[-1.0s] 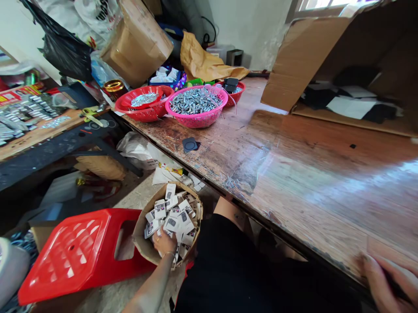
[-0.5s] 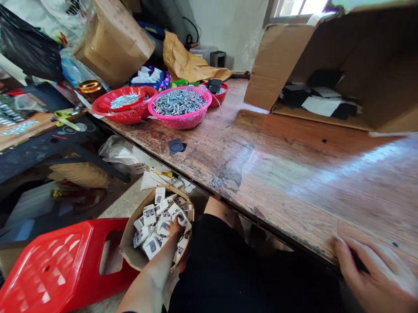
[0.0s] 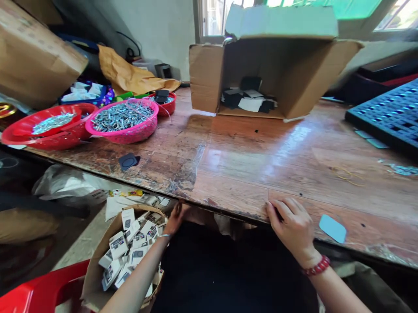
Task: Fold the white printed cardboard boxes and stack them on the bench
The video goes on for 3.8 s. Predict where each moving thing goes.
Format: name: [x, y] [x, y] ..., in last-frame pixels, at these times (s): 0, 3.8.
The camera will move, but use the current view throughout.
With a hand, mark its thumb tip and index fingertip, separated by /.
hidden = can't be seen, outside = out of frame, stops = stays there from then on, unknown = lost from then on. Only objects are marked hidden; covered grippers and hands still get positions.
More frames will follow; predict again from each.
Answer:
light blue rounded pad: [332, 229] [344, 234]
left hand: [183, 211]/[177, 203] [215, 204]/[220, 204]
right hand: [268, 204]/[268, 205] [358, 247]/[337, 231]

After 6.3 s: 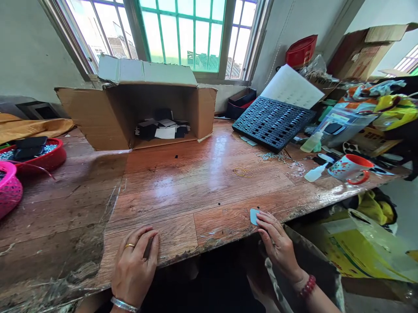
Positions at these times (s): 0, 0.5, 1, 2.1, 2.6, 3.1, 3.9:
large open cardboard box: [152, 106] [152, 106] [152, 106] [152, 106] [153, 108] [155, 106] [140, 123]
light blue rounded pad: [255, 217] [243, 209] stops
left hand: [156, 237]/[157, 233] [156, 237]/[156, 232] [156, 239]/[157, 232] [149, 169]/[145, 160] [158, 148]/[159, 141] unknown
right hand: [260, 230]/[254, 221] [248, 230]/[248, 210] [253, 231]/[250, 210] [178, 151]/[180, 135] [173, 135]/[175, 130] [178, 137]/[178, 133] [173, 157]/[166, 157]

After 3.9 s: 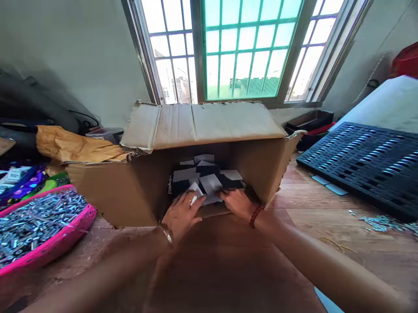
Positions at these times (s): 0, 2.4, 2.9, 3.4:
large open cardboard box: [199, 165] hidden [208, 147] [221, 152]
left hand: [198, 217]/[204, 201] [192, 233]/[181, 215] [203, 198]/[197, 190] [200, 237]/[201, 218]

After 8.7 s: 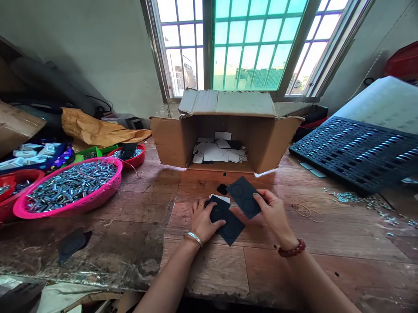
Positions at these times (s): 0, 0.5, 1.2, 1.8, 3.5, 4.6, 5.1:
black rectangular card: [246, 197] [248, 185] hidden hidden hidden hidden hidden
black rectangular card: [229, 227] [221, 218] [246, 192] [253, 186] stops
black card with white back: hidden hidden [218, 210] [220, 214] [256, 206] [249, 199] [249, 199]
white rectangular card: [221, 200] [221, 200] [221, 200] [221, 200] [221, 200] [223, 211] [262, 207]
left hand: [223, 223]/[218, 205] [215, 213]/[212, 198] [221, 215]/[211, 198] [215, 216]/[209, 203] [205, 199]/[207, 199] [203, 198]/[205, 199] [205, 198]/[209, 199]
right hand: [254, 192]/[252, 194] [222, 233]/[228, 216] [253, 199]/[252, 202] [245, 197]/[245, 195] [246, 194]/[247, 192] [231, 201]/[231, 198] [226, 171]/[227, 165]

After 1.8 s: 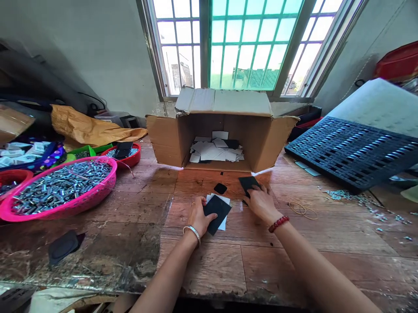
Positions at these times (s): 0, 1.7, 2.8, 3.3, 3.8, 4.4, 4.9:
black card with white back: [217, 213] [253, 204] [246, 198] stops
white rectangular card: [220, 216] [220, 216] [220, 211] [258, 205] stops
bunch of black cards: hidden hidden hidden hidden [211, 143] [244, 188] [244, 188]
left hand: [212, 215]/[206, 203] [202, 198]/[204, 199] [200, 198]/[202, 198] [202, 197]/[206, 198] [203, 197]/[207, 199] [205, 194]/[204, 193] [203, 193]/[204, 197]
right hand: [242, 196]/[242, 194] [242, 193]/[244, 190] [228, 200]/[228, 197] [223, 170]/[224, 165] [220, 153]/[221, 149] [248, 173]/[248, 176] unknown

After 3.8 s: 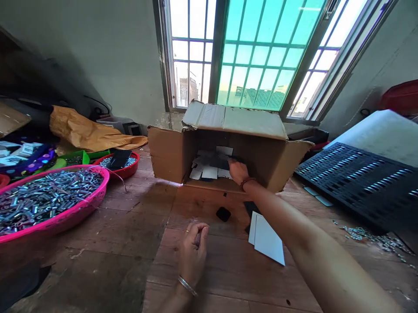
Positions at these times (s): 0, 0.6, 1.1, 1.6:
bunch of black cards: [216, 160] [251, 217] stops
left hand: [204, 228]/[208, 230] [207, 225]/[206, 222] [205, 223]/[205, 226] [209, 224]/[208, 230]
right hand: [224, 172]/[225, 167] [256, 200]/[256, 203] unknown

